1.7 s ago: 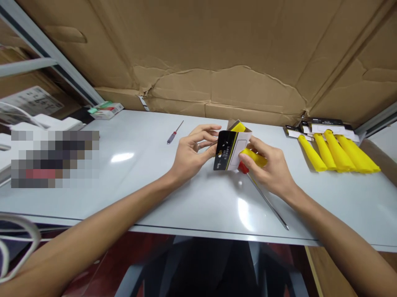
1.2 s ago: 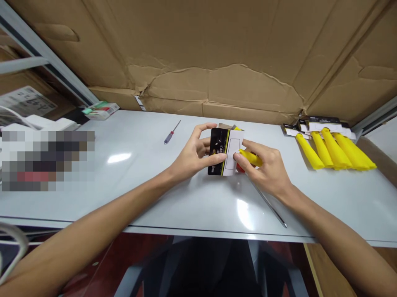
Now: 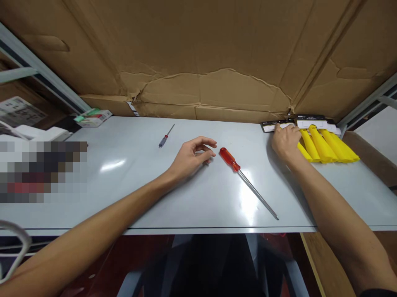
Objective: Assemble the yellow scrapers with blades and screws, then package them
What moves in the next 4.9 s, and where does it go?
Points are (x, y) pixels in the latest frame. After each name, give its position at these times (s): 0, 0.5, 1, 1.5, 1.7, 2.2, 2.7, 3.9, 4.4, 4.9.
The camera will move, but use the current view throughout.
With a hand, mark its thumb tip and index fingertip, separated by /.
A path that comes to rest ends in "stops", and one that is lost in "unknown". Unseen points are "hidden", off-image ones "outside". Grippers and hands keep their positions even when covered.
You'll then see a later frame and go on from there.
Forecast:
yellow scraper with black-and-white card sleeve: (277, 131) (275, 130) (281, 135) (281, 135) (281, 135) (281, 135) (281, 135) (198, 133) (201, 128) (200, 134)
large red-handled screwdriver: (245, 178) (245, 178) (245, 178) (258, 182) (221, 164) (161, 135) (154, 138) stops
small blue-and-red screwdriver: (166, 137) (166, 137) (166, 137) (168, 131) (168, 131) (159, 135) hidden (149, 140) stops
bunch of packaged yellow scrapers: (324, 142) (324, 142) (324, 142) (324, 142) (324, 142) (324, 142) (320, 143) (232, 136) stops
left hand: (217, 151)/(216, 146) (213, 152)/(215, 149) (203, 143)/(208, 144) (174, 135)/(173, 130) (172, 136)/(174, 130) (168, 136)/(166, 131) (180, 130)/(179, 120) (219, 148)/(217, 133) (220, 148)/(215, 127) (157, 287)/(171, 268)
right hand: (280, 128)/(281, 129) (273, 133)/(276, 125) (252, 139)/(253, 131) (245, 166)/(233, 152) (217, 146)/(218, 140) (177, 119)/(170, 110) (328, 132)/(344, 128) (226, 128)/(247, 120) (229, 123)/(248, 120) (295, 281)/(282, 260)

